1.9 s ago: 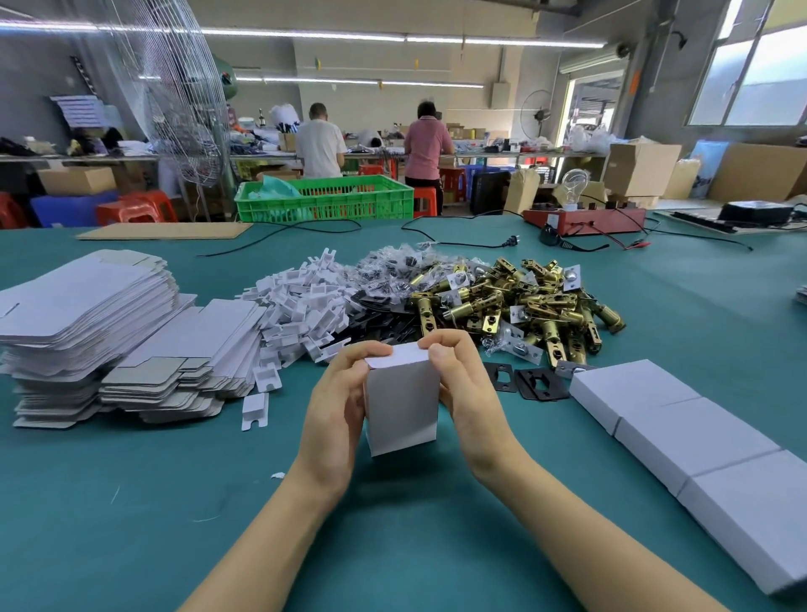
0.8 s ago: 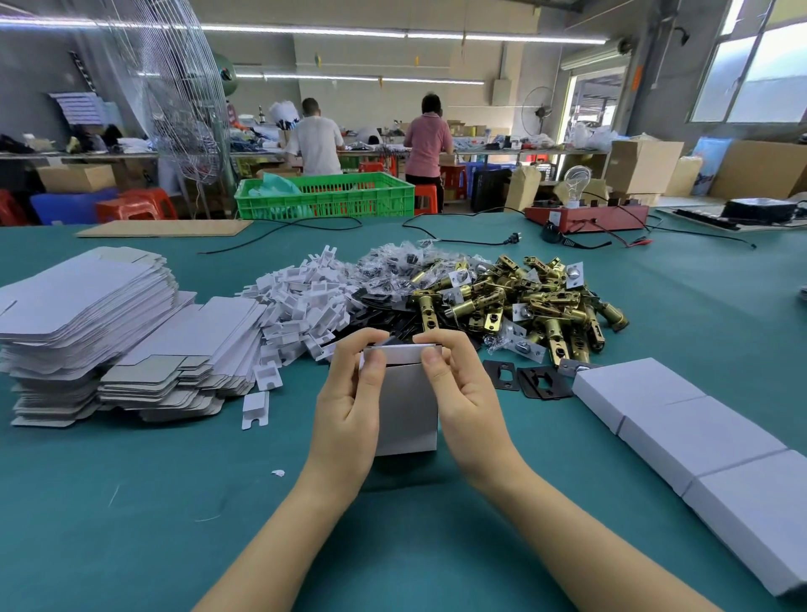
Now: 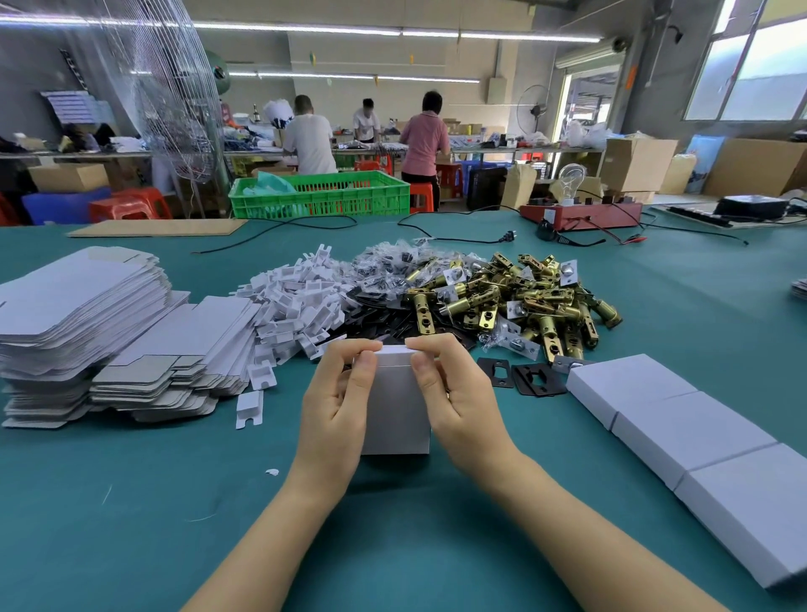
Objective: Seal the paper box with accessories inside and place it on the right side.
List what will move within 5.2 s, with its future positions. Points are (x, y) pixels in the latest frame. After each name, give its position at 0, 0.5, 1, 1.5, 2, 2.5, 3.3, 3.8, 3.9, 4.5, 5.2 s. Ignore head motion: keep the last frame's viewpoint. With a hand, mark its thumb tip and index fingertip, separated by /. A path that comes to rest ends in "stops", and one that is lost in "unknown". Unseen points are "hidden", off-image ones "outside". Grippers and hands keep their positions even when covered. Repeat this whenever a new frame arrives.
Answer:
white paper box: (396, 400) (398, 401) (397, 405) (396, 394) (425, 378) (616, 323) (631, 360) (625, 370) (625, 371) (639, 369) (639, 369)
left hand: (370, 352)/(391, 352) (372, 353)/(387, 356) (364, 358)/(380, 354) (393, 372)/(366, 326) (369, 360)/(387, 363) (404, 386)/(414, 408) (405, 387)/(416, 410) (407, 388)/(418, 410) (406, 388)/(418, 411) (399, 394)/(410, 407) (213, 373)/(165, 339)
right hand: (416, 355)/(401, 347) (416, 354)/(403, 348) (406, 360)/(403, 351) (400, 372)/(410, 328) (436, 363)/(446, 340) (632, 311)/(665, 297) (644, 349)/(694, 357) (589, 383)/(616, 336) (591, 386)/(615, 336) (455, 375)/(464, 349) (455, 378)/(459, 384)

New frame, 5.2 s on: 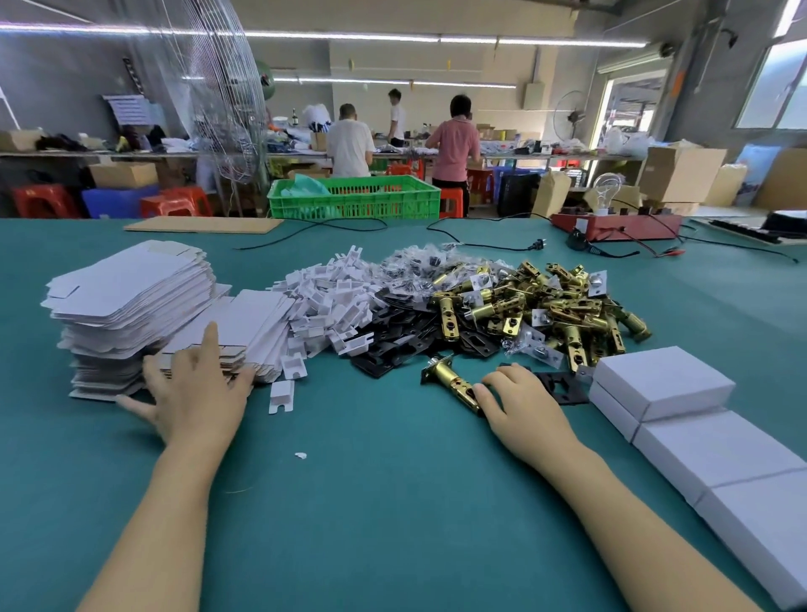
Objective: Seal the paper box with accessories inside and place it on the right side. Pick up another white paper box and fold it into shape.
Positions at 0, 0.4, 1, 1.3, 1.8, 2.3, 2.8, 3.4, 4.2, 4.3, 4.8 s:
white paper box: (230, 321) (229, 322) (229, 323) (314, 293) (468, 347) (433, 341) (430, 331) (436, 318) (398, 337) (395, 328) (450, 321)
left hand: (250, 361)/(210, 327) (227, 356)/(223, 359) (236, 354)/(230, 353) (286, 345)/(297, 319) (454, 404)/(425, 337) (409, 381)/(410, 339) (410, 387)/(402, 330) (424, 378)/(431, 348) (407, 353)/(397, 346) (403, 351)/(382, 343) (430, 367)/(431, 370)
right hand: (477, 380)/(481, 387) (478, 381)/(480, 387) (478, 381)/(480, 388) (471, 361)/(471, 360) (468, 358)/(453, 349) (437, 409)/(443, 339) (433, 403)/(451, 318) (465, 376)/(473, 308) (445, 402)/(430, 339) (435, 405)/(427, 343) (446, 337)/(431, 332)

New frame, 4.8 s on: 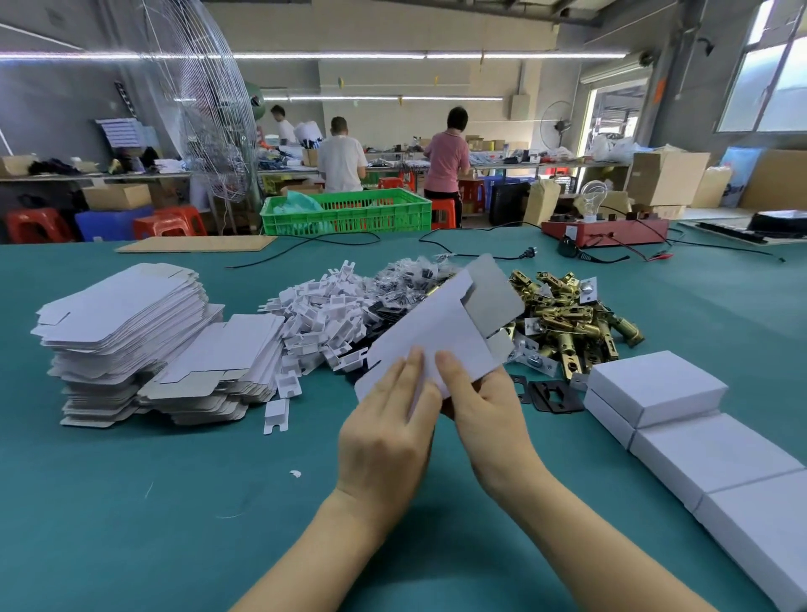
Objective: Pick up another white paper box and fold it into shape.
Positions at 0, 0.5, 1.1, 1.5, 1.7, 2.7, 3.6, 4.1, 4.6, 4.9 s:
white paper box: (439, 336) (433, 370) (453, 376) (444, 379) (445, 380) (441, 388) (444, 399) (443, 401) (441, 410) (440, 412)
left hand: (421, 381)/(423, 384) (429, 366)/(398, 332) (443, 380)/(446, 352) (441, 382)/(432, 352) (441, 387)/(404, 316) (407, 369)/(417, 341) (413, 369)/(430, 341) (414, 366)/(420, 339) (411, 363)/(418, 329) (420, 346)/(420, 340)
right hand: (436, 351)/(422, 346) (439, 356)/(441, 328) (474, 343)/(459, 342) (468, 351)/(458, 362) (472, 349)/(459, 358) (463, 352)/(470, 321) (469, 331)/(455, 356) (469, 324)/(464, 296) (473, 317)/(464, 336) (471, 324)/(463, 338)

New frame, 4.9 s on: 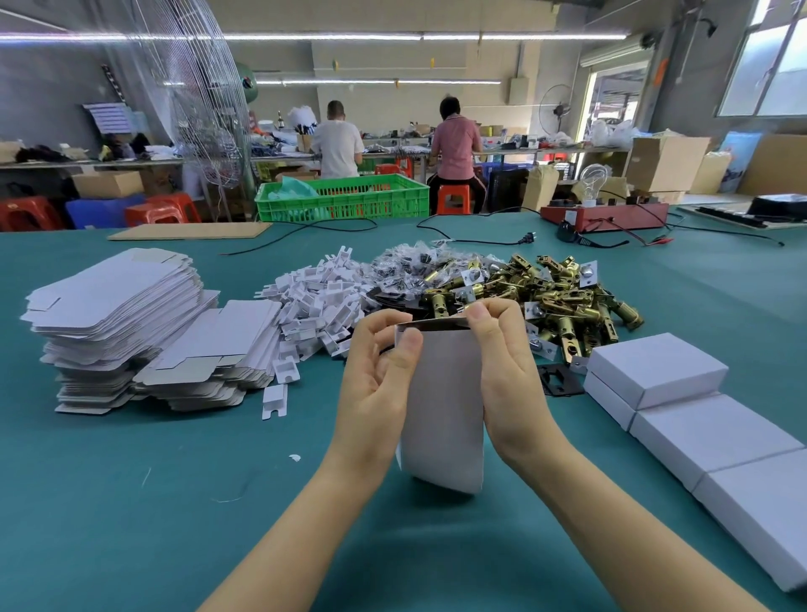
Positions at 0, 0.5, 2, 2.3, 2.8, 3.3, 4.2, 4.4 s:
white paper box: (441, 394) (435, 395) (448, 395) (441, 396) (439, 401) (438, 405) (457, 411) (458, 409)
left hand: (421, 327)/(420, 321) (402, 321)/(414, 313) (423, 337)/(429, 324) (413, 331)/(417, 325) (399, 325)/(415, 321) (416, 329)/(425, 331) (422, 334)/(446, 319) (454, 347)/(455, 309)
right hand: (472, 305)/(464, 319) (458, 313)/(442, 306) (469, 316)/(456, 319) (459, 320)/(446, 315) (453, 320)/(444, 319) (448, 322)/(450, 328) (472, 310)/(461, 320) (474, 308)/(464, 320)

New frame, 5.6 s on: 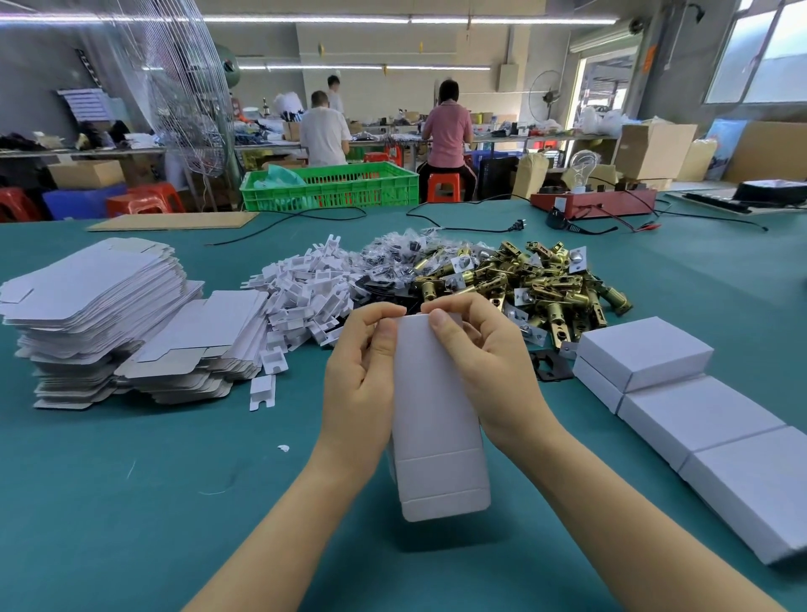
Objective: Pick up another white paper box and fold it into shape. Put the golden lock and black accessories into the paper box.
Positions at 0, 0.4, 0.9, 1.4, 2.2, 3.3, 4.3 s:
white paper box: (435, 404) (436, 404) (422, 351) (395, 345) (382, 349) (398, 354) (412, 349)
golden lock latch: hidden hidden hidden hidden (444, 368) (469, 297) (434, 307)
left hand: (390, 319)/(409, 315) (408, 333)/(417, 326) (427, 367)/(442, 334) (401, 354)/(388, 326) (391, 361)/(370, 345) (412, 380)/(401, 353) (415, 391)/(412, 354)
right hand: (431, 314)/(421, 314) (430, 318)/(432, 313) (461, 285)/(413, 340) (424, 369)/(411, 345) (441, 376)/(457, 363) (502, 276)/(480, 302) (414, 279)/(442, 267)

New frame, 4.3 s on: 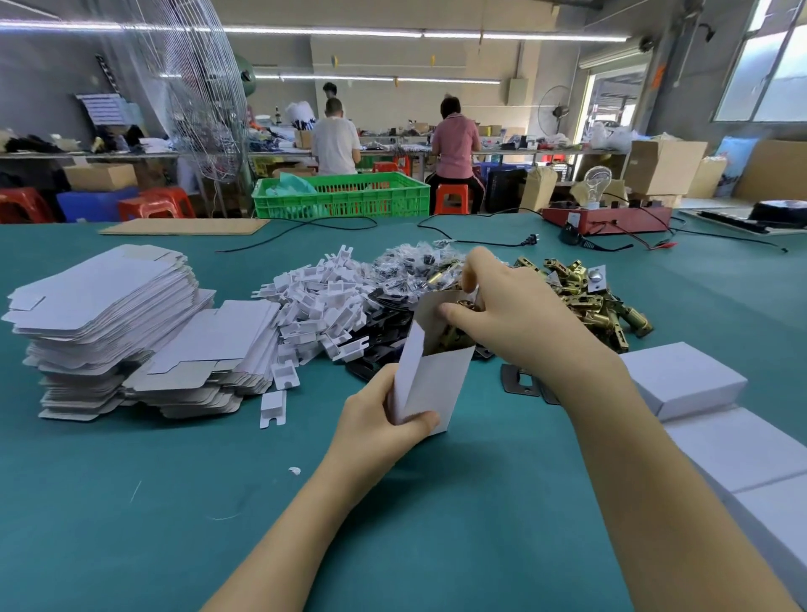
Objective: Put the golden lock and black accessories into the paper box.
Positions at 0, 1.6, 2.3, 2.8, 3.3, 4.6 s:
white paper box: (431, 371) (425, 379) (416, 373) (411, 376) stops
small white plastic insert: (352, 348) (352, 348) (395, 320) (428, 299) (496, 274) hidden
left hand: (433, 415)/(431, 375) (443, 423)/(439, 383) (438, 405)/(430, 381) (428, 380)/(430, 386) (429, 399)/(427, 379) (428, 395)/(427, 373)
right hand: (436, 299)/(466, 286) (440, 335)/(432, 333) unknown

